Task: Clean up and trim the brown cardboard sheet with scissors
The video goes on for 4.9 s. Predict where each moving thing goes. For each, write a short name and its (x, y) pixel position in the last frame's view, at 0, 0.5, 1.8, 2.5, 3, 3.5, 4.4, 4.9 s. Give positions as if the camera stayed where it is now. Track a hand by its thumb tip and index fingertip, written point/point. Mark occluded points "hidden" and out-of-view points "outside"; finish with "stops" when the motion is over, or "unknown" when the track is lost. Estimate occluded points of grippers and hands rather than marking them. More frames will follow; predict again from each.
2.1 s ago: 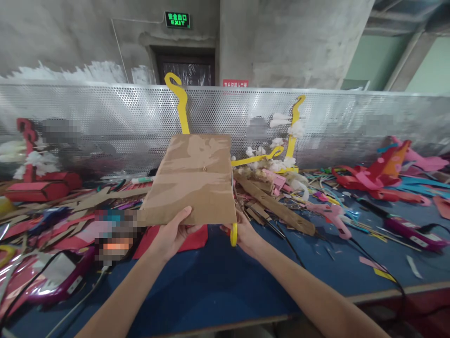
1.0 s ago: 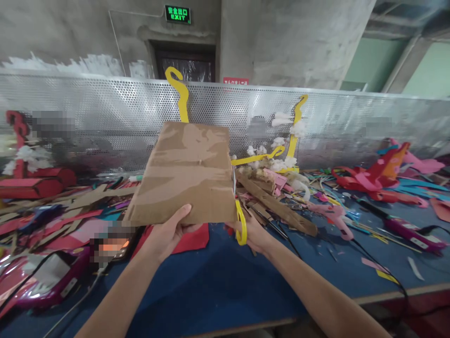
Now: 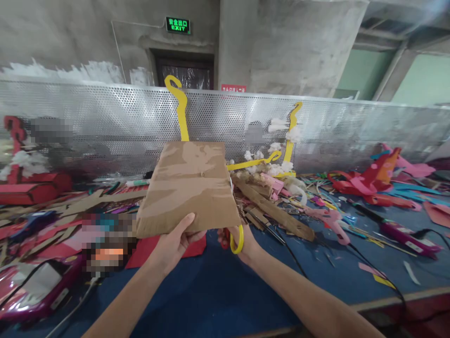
scissors with yellow and red handles: (234, 225) (236, 219) (234, 214) (234, 217) (230, 224) (237, 207) (240, 201) (244, 201)
left hand: (196, 216)/(191, 205) (197, 215)/(192, 204) (193, 216)/(189, 207) (191, 214)/(187, 206) (185, 214)/(184, 209) (182, 213)/(182, 210) (194, 216)/(190, 208) (205, 223)/(198, 214)
right hand: (222, 220)/(223, 226) (227, 216)/(226, 221) (227, 215)/(227, 223) (224, 217)/(224, 216) (219, 222)/(220, 219) (238, 211)/(224, 219) (239, 204)/(223, 206) (247, 201)/(232, 202)

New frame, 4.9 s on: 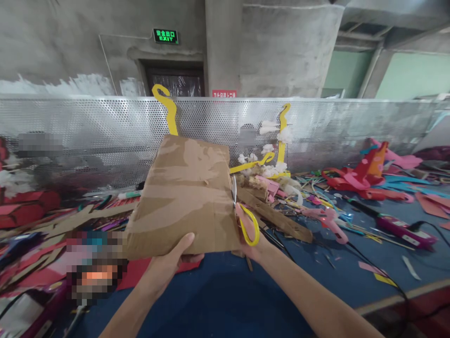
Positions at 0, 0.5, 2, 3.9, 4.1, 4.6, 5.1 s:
brown cardboard sheet: (186, 196) (188, 193) (192, 199) (200, 203) stops
scissors with yellow and red handles: (238, 207) (241, 209) (243, 210) (249, 209) (250, 210) (251, 206) (251, 206)
left hand: (198, 235)/(191, 225) (202, 239)/(197, 236) (203, 242)/(199, 240) (203, 243)/(199, 229) (202, 241)/(198, 227) (200, 246)/(197, 240) (201, 244)/(198, 237)
right hand: (241, 208)/(226, 210) (236, 204)/(228, 201) (240, 201)/(229, 210) (245, 201)/(232, 201) (248, 201)/(229, 203) (244, 199)/(229, 202) (249, 197)/(233, 196)

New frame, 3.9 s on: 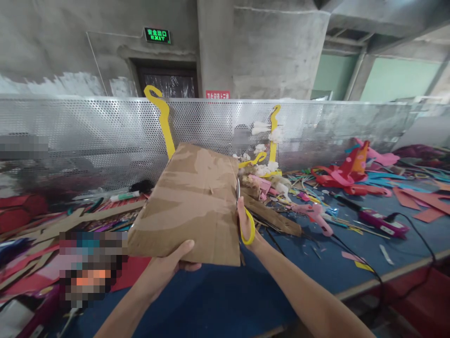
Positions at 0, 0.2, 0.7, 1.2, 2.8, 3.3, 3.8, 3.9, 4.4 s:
brown cardboard sheet: (193, 202) (194, 205) (193, 205) (193, 204) (189, 203) (194, 207) (199, 209) stops
left hand: (196, 240)/(192, 228) (195, 239)/(192, 226) (194, 243)/(191, 238) (195, 241)/(192, 235) (188, 235)/(183, 225) (195, 242)/(194, 236) (198, 243)/(196, 231) (198, 242)/(196, 231) (195, 246)/(193, 240)

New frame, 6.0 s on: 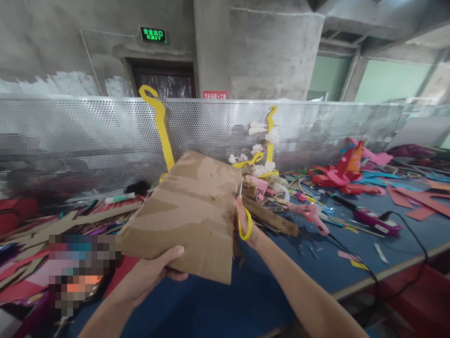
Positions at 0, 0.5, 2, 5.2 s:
brown cardboard sheet: (188, 214) (195, 215) (194, 218) (185, 226)
left hand: (186, 246)/(185, 242) (191, 251)/(190, 240) (186, 252)/(187, 246) (178, 261)/(177, 245)

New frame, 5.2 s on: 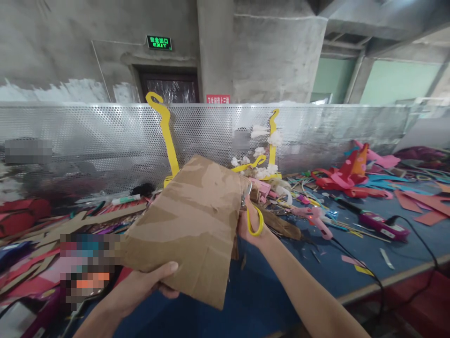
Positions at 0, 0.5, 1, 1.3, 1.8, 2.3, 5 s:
brown cardboard sheet: (188, 227) (191, 224) (190, 226) (188, 226) (187, 230) (187, 224) (193, 302)
left hand: (181, 261)/(180, 246) (183, 264)/(183, 263) (184, 263)/(183, 260) (182, 265)/(182, 265) (181, 263)/(180, 267) (182, 265)/(181, 266) (168, 324)/(177, 297)

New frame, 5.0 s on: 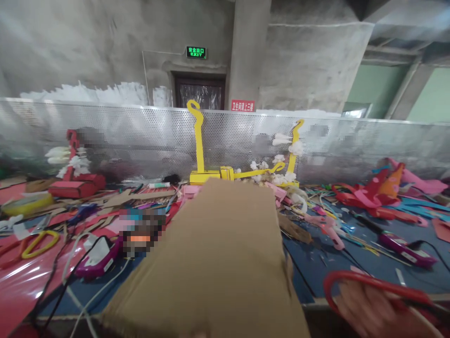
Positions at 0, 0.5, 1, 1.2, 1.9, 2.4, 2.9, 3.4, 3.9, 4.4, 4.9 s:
brown cardboard sheet: (218, 258) (211, 162) (202, 165) (199, 166) (198, 170) (199, 175) (199, 174) (199, 174) (197, 176) (196, 174) (195, 170)
scissors with yellow and red handles: hidden (295, 234) (250, 244) (247, 228) (243, 230) (241, 230) (244, 223) (242, 224) (241, 220) stops
left hand: (202, 265)/(206, 254) (211, 205)/(206, 202) unknown

